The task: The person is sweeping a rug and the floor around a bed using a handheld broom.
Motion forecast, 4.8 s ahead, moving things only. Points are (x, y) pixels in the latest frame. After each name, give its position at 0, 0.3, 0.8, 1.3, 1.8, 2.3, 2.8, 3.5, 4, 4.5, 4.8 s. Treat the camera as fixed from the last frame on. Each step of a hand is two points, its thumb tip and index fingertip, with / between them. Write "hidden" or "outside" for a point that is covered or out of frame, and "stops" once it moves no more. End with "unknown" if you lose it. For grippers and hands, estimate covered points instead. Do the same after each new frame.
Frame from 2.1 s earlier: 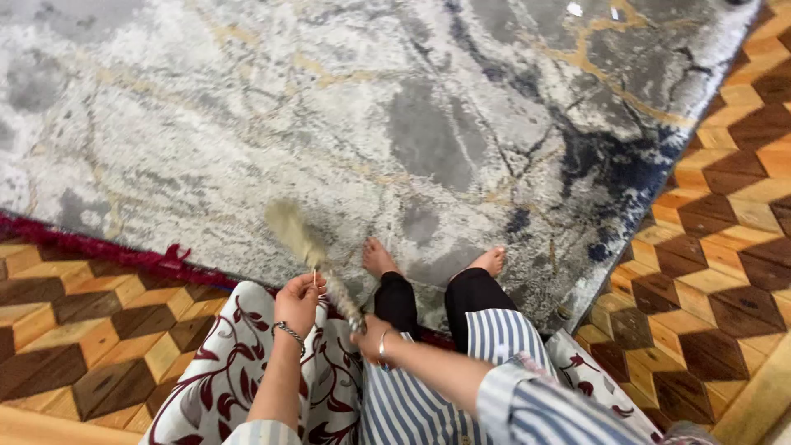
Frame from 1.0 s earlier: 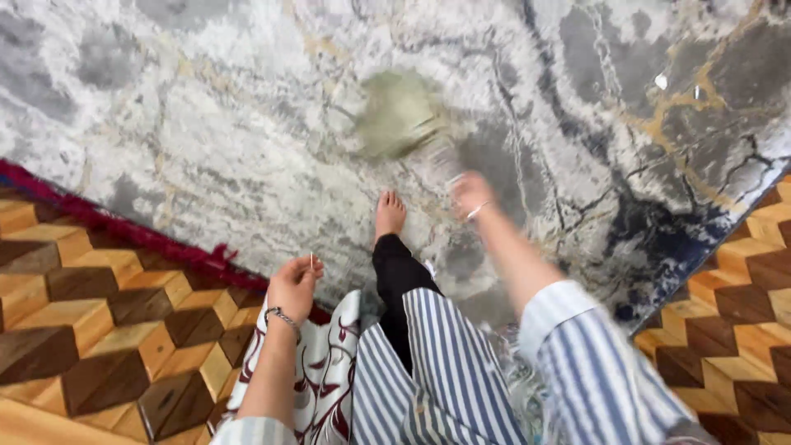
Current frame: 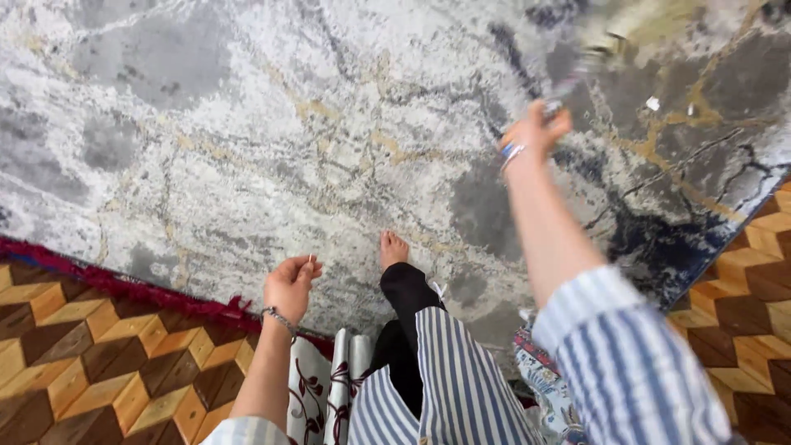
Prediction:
straw hand broom: (602, 52) (279, 253) (595, 49) (455, 52) (315, 55) (239, 86) (73, 209) (80, 18) outside outside outside
small thin stick: (310, 260) (304, 249) (299, 244) (159, 218) (129, 231) (104, 209) (45, 180) (4, 83) outside outside outside
left hand: (308, 265)/(314, 262) (304, 254)/(309, 250) (297, 249)/(302, 245) (150, 219)/(161, 216) (122, 237)/(134, 231) (97, 214)/(111, 209) (39, 187)/(56, 184) outside/(18, 88) outside outside outside
right hand: (529, 104)/(542, 110) (332, 288)/(330, 262) (521, 110)/(542, 112) (203, 280)/(203, 257) (294, 173)/(324, 142) (285, 147)/(287, 141) (135, 260)/(147, 229) (76, 166)/(101, 168) (321, 9)/(321, 15) (63, 59)/(83, 73) outside/(34, 26)

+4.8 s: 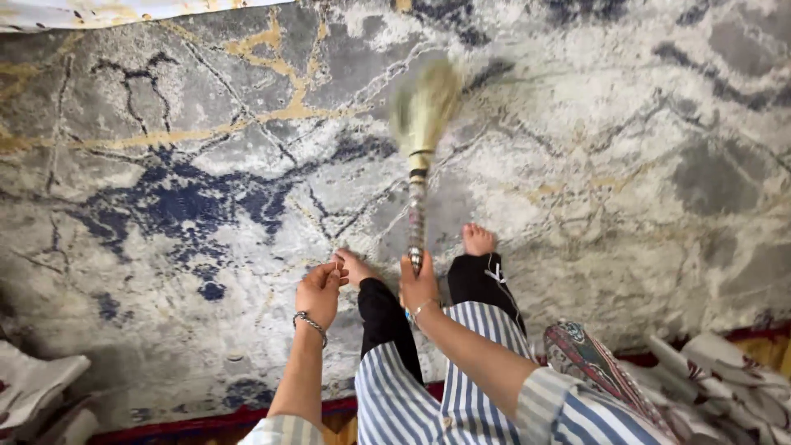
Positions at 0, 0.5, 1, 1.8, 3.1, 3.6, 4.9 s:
straw hand broom: (420, 155) (403, 155) (462, 116) (577, 76) (654, 15) (509, 51) (437, 162)
small thin stick: (339, 268) (259, 290) (252, 290) (321, 230) (398, 116) (416, 120) (434, 137)
left hand: (335, 272)/(341, 267) (257, 292)/(264, 286) (249, 292)/(256, 286) (318, 230)/(325, 230) (395, 116)/(397, 120) (415, 120)/(416, 124) (431, 135)/(432, 138)
right hand: (402, 258)/(408, 256) (370, 248)/(378, 245) (411, 195)/(419, 184) (503, 128)/(492, 146) (607, 76)/(607, 85) (544, 117)/(536, 116) (474, 208)/(477, 196)

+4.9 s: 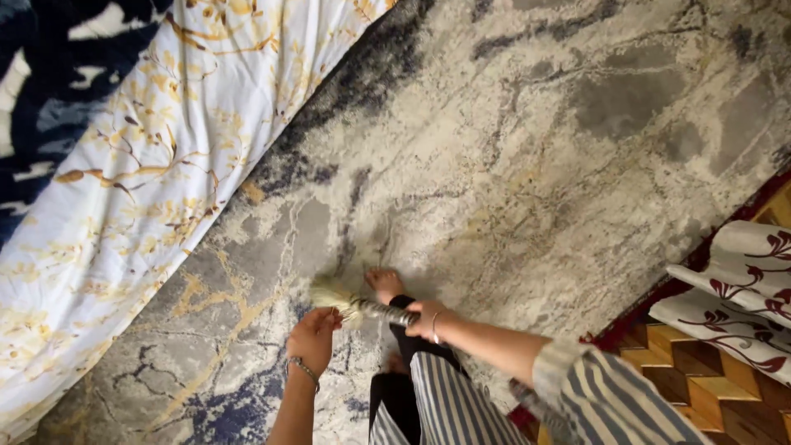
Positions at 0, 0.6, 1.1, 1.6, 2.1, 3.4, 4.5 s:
straw hand broom: (358, 305) (419, 176) (471, 195) (454, 184) (439, 282) (462, 249) (509, 112)
small thin stick: (332, 314) (344, 377) (369, 416) (372, 380) (420, 330) (457, 272) (363, 255)
left hand: (328, 318)/(333, 313) (343, 381)/(348, 374) (367, 418)/(370, 409) (372, 382)/(374, 374) (419, 333)/(421, 327) (462, 268)/(459, 271) (367, 249)/(370, 249)
right hand: (410, 320)/(410, 300) (444, 261)/(453, 280) (456, 281)/(467, 277) (475, 251)/(484, 259) (487, 300)/(489, 296) (513, 275)/(506, 257) (495, 209)/(493, 201)

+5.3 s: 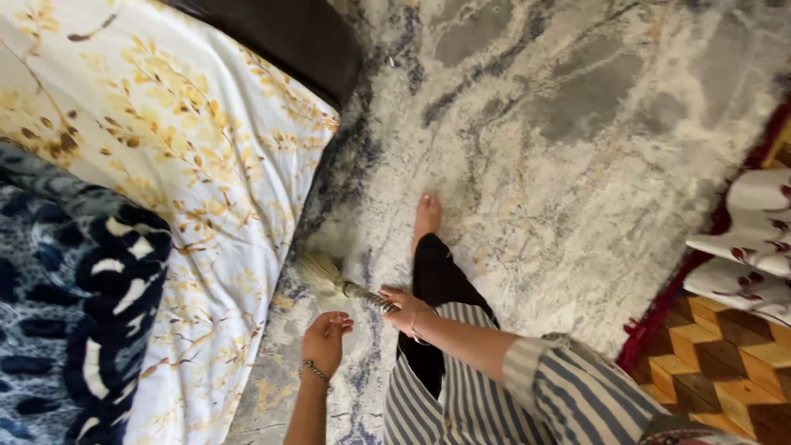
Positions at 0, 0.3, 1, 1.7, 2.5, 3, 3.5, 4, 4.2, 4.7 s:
straw hand broom: (341, 284) (386, 116) (418, 28) (398, 1) (356, 180) (353, 199) (365, 167) (464, 136) (484, 189) (457, 186)
small thin stick: (340, 321) (335, 297) (360, 233) (356, 208) (241, 189) (257, 193) (257, 178) (278, 173) (289, 160) (297, 147)
left hand: (339, 316)/(346, 317) (337, 292)/(342, 294) (365, 224)/(370, 230) (358, 203)/(362, 206) (245, 184)/(249, 191) (262, 189)/(266, 196) (264, 178)/(267, 186) (281, 176)/(283, 182) (288, 162)/(294, 166) (307, 148)/(305, 154)
right hand: (392, 310)/(395, 300) (418, 153)/(422, 154) (435, 114)/(441, 106) (428, 127)/(431, 118) (401, 193)/(419, 175) (395, 229)/(407, 216) (386, 243)/(392, 220) (406, 243)/(421, 247) (425, 276)/(449, 272) (381, 208)/(400, 197)

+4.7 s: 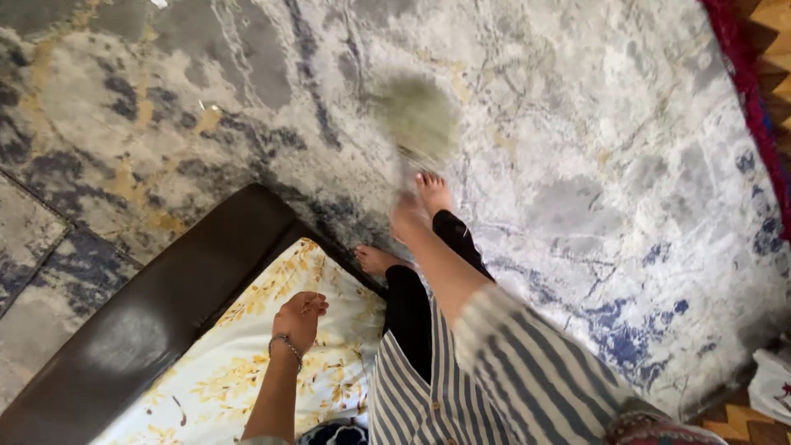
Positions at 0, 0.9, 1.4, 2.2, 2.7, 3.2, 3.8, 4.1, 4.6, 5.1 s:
straw hand broom: (414, 133) (307, 90) (574, 106) (533, 46) outside outside outside outside outside outside
small thin stick: (313, 304) (347, 260) (381, 183) (345, 98) (297, 59) (298, 23) outside outside outside outside
left hand: (317, 298)/(322, 297) (352, 252)/(356, 253) (383, 181)/(385, 184) (348, 95)/(354, 97) (301, 58)/(306, 58) (299, 24)/(304, 23) outside outside outside outside
right hand: (401, 220)/(399, 195) (392, 164)/(385, 143) (479, 137)/(479, 118) (455, 105)/(455, 112) (432, 1)/outside outside outside outside outside outside

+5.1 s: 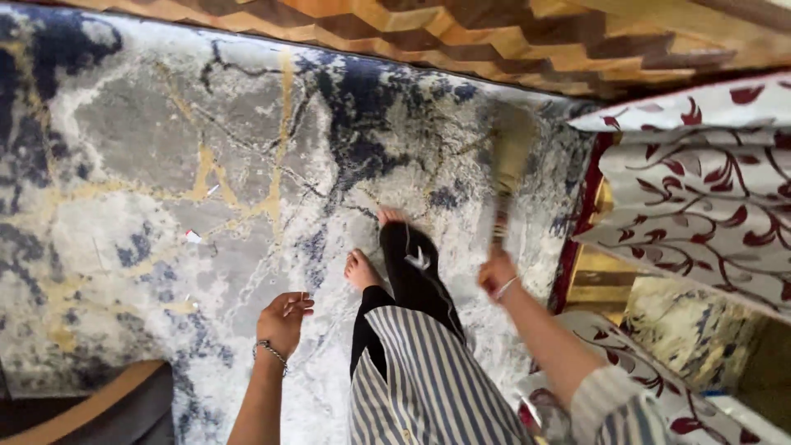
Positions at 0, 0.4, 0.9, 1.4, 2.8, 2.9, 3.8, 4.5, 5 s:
straw hand broom: (507, 185) (243, 105) (427, 152) (345, 121) (300, 180) (356, 182) (356, 320) (353, 337) (360, 313)
small thin stick: (300, 302) (310, 312) (327, 273) (320, 285) (369, 345) (371, 352) (398, 391) (390, 388) (390, 378)
left hand: (298, 307)/(304, 298) (311, 309)/(317, 304) (326, 277)/(330, 269) (319, 291)/(321, 281) (373, 350)/(371, 342) (373, 357)/(372, 349) (399, 394)/(396, 385) (393, 395)/(392, 385) (396, 382)/(392, 374)
right hand: (483, 243)/(482, 248) (342, 159)/(344, 151) (406, 189)/(413, 198) (404, 191)/(410, 205) (369, 199)/(402, 212) (380, 196)/(403, 207) (367, 282)/(359, 273) (373, 303)/(371, 294) (392, 281)/(374, 270)

